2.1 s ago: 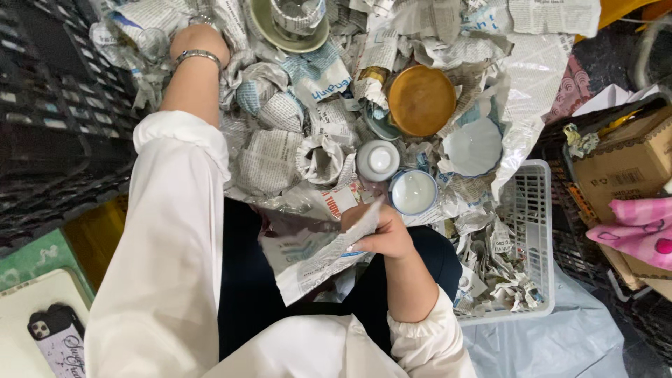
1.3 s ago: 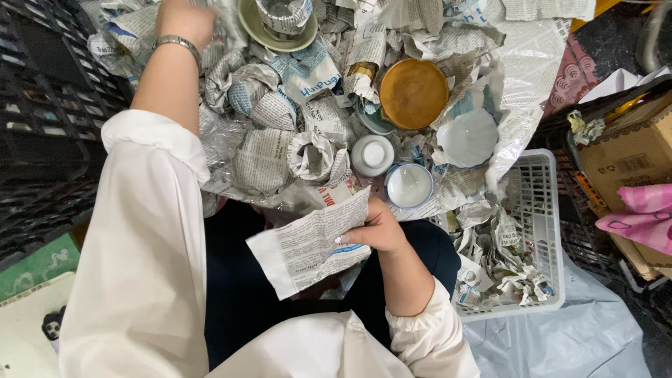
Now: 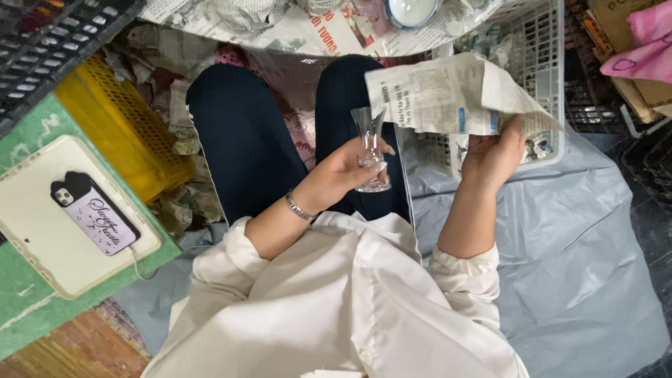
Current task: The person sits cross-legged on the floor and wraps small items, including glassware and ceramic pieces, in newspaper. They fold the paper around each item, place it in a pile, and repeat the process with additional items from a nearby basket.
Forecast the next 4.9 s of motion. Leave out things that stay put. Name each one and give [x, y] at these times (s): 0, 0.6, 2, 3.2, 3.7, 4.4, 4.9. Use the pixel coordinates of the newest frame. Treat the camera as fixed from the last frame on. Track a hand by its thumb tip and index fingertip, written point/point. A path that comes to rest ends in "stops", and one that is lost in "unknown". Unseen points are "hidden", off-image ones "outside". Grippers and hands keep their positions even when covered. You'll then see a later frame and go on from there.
small clear glass vase: [371, 149] [343, 77] hidden [379, 159] [396, 157] [377, 144] [382, 145]
newspaper sheet with black headline and small blue patch: [457, 97] [383, 139] [361, 151] [369, 125] [374, 131] [370, 116] [385, 119]
left hand: [376, 169]/[387, 151] [356, 104]/[356, 87] [363, 180]/[372, 148] [348, 169]/[349, 147] [361, 148]/[357, 126] [365, 128]/[366, 110] [385, 159]/[385, 109]
right hand: [519, 119]/[518, 105] [393, 189]/[382, 176] [391, 189]/[397, 177] [389, 172]/[403, 148] [403, 157]/[412, 141] [388, 158]/[397, 138] [392, 158]/[395, 139]

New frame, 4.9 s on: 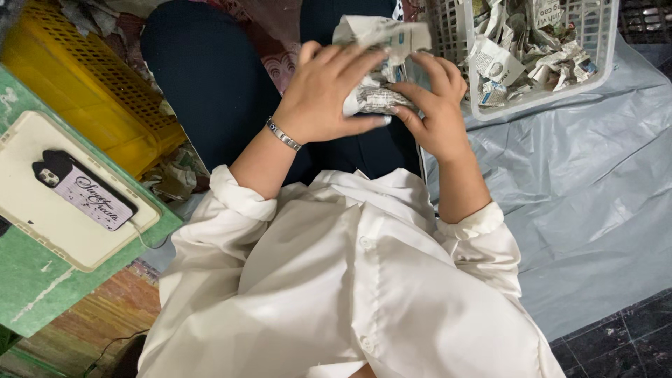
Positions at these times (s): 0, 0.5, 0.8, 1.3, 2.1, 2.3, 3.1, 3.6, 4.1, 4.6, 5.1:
small clear glass vase: [378, 100] [376, 102] [381, 94] [385, 94] [391, 85] [383, 99] [384, 96] [380, 86] [387, 70] [385, 70] [385, 76]
newspaper sheet with black headline and small blue patch: [380, 65] [396, 61] [377, 53] [371, 55] [382, 58] [374, 79] [381, 85] [380, 79] [385, 64] [387, 70] [388, 76]
left hand: [381, 120]/[378, 55] [408, 37]/[397, 32] [390, 100]/[393, 62] [369, 101]/[366, 76] [381, 90]/[375, 65] [370, 116]/[363, 98] [376, 105]/[373, 78] [368, 76]/[362, 59] [375, 81]/[370, 62] [375, 72]/[380, 40] [365, 78]/[372, 52]
right hand: [393, 113]/[395, 88] [393, 116]/[393, 91] [394, 112]/[397, 88] [398, 96]/[405, 76] [397, 95]/[409, 69] [400, 102]/[407, 84] [388, 109]/[402, 83] [386, 108]/[407, 72] [388, 89]/[406, 50] [392, 88]/[403, 54] [396, 77]/[402, 61]

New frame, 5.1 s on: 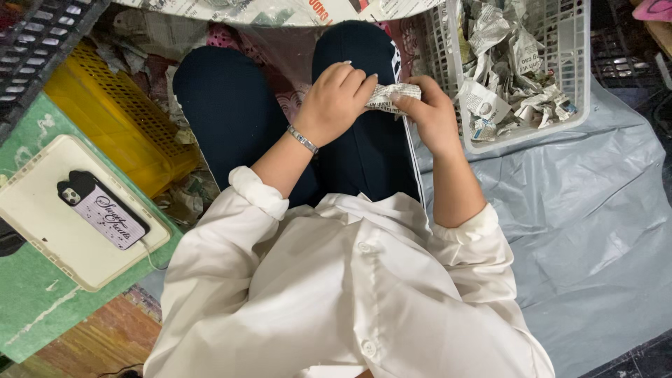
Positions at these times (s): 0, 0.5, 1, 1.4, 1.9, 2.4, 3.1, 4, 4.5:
small clear glass vase: [386, 98] [379, 112] [378, 159] [388, 131] [383, 164] [372, 120] [312, 8] outside hidden
newspaper sheet with black headline and small blue patch: [390, 98] [380, 112] [378, 159] [388, 131] [383, 164] [372, 120] [312, 8] outside hidden
left hand: [369, 99]/[376, 76] [366, 115]/[364, 100] [383, 187]/[383, 171] [384, 140]/[383, 110] [386, 192]/[388, 180] [365, 137]/[363, 111] [296, 27]/[320, 14] outside outside
right hand: [396, 99]/[402, 87] [410, 99]/[393, 99] [376, 153]/[382, 147] [389, 110]/[398, 114] [402, 127]/[393, 150] [392, 80]/[378, 103] outside outside outside

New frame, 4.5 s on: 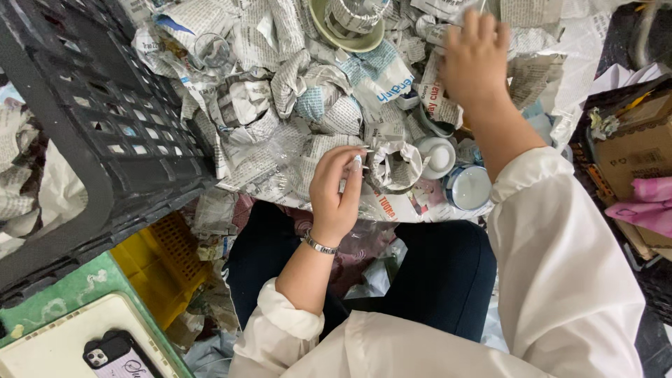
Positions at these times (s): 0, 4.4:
right hand: [440, 60]/[451, 38] outside

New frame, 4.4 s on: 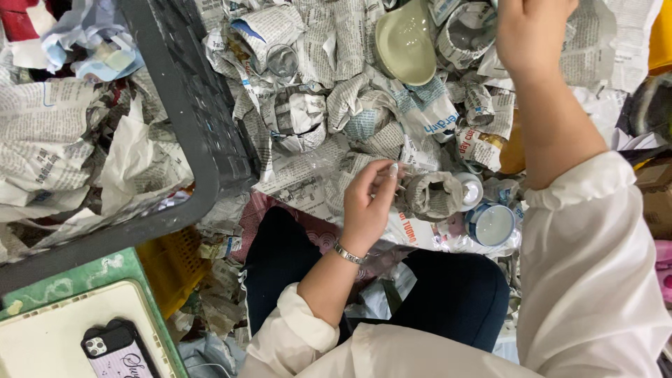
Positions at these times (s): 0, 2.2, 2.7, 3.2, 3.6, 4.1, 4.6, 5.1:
crumpled newspaper bundle: hidden hidden [540, 99] [459, 328] [463, 326] [446, 317] [445, 316] [445, 334]
left hand: [395, 173]/[397, 164] [398, 175]/[401, 169] [378, 208]/[385, 197] [449, 344]/[439, 297] [436, 330]/[432, 298] [430, 323]/[426, 289] [434, 321]/[435, 299] [445, 334]/[442, 314]
right hand: outside/[510, 5] [491, 14]/outside [555, 133]/[560, 105] [480, 340]/[475, 322] [519, 338]/[491, 306] [465, 351]/[466, 337] [452, 344]/[455, 334] [475, 317]/[466, 300]

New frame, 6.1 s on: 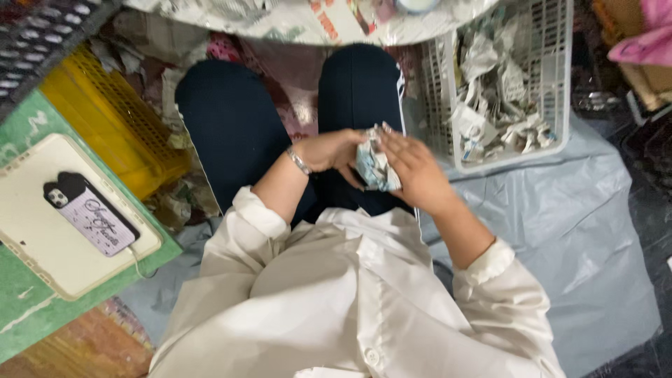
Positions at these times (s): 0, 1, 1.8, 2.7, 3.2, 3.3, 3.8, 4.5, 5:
crumpled newspaper bundle: [376, 161] [355, 86] outside hidden hidden hidden hidden hidden hidden
left hand: [366, 137]/[384, 150] [336, 55]/[331, 39] outside outside outside outside outside outside outside
right hand: [386, 183]/[379, 143] [373, 85]/[384, 61] outside outside unknown

